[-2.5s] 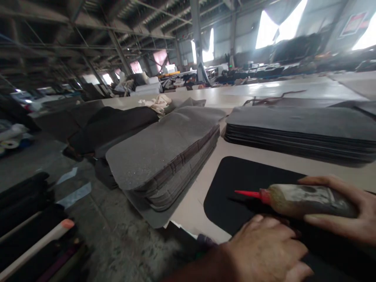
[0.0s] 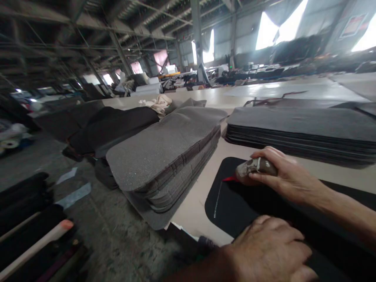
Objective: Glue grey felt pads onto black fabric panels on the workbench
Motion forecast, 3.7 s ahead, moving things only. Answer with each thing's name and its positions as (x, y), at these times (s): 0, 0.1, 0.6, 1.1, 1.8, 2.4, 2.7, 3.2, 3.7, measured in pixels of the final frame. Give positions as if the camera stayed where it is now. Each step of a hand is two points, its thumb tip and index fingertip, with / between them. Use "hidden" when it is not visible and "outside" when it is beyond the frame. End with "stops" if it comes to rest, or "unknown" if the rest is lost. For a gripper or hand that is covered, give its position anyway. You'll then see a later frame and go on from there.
glue bottle with red nozzle: (254, 170) (254, 162) (268, 150) outside outside hidden hidden hidden (323, 249)
left hand: (324, 281)/(307, 258) outside/(308, 258) (320, 281)/(310, 257) (290, 255)/(312, 250) (254, 196)/(251, 181) (256, 196)/(249, 179) (258, 198)/(248, 178) (258, 197)/(250, 180) (254, 180)/(251, 174)
right hand: (251, 171)/(250, 161) (253, 164)/(252, 154) (266, 150)/(267, 142) outside outside unknown

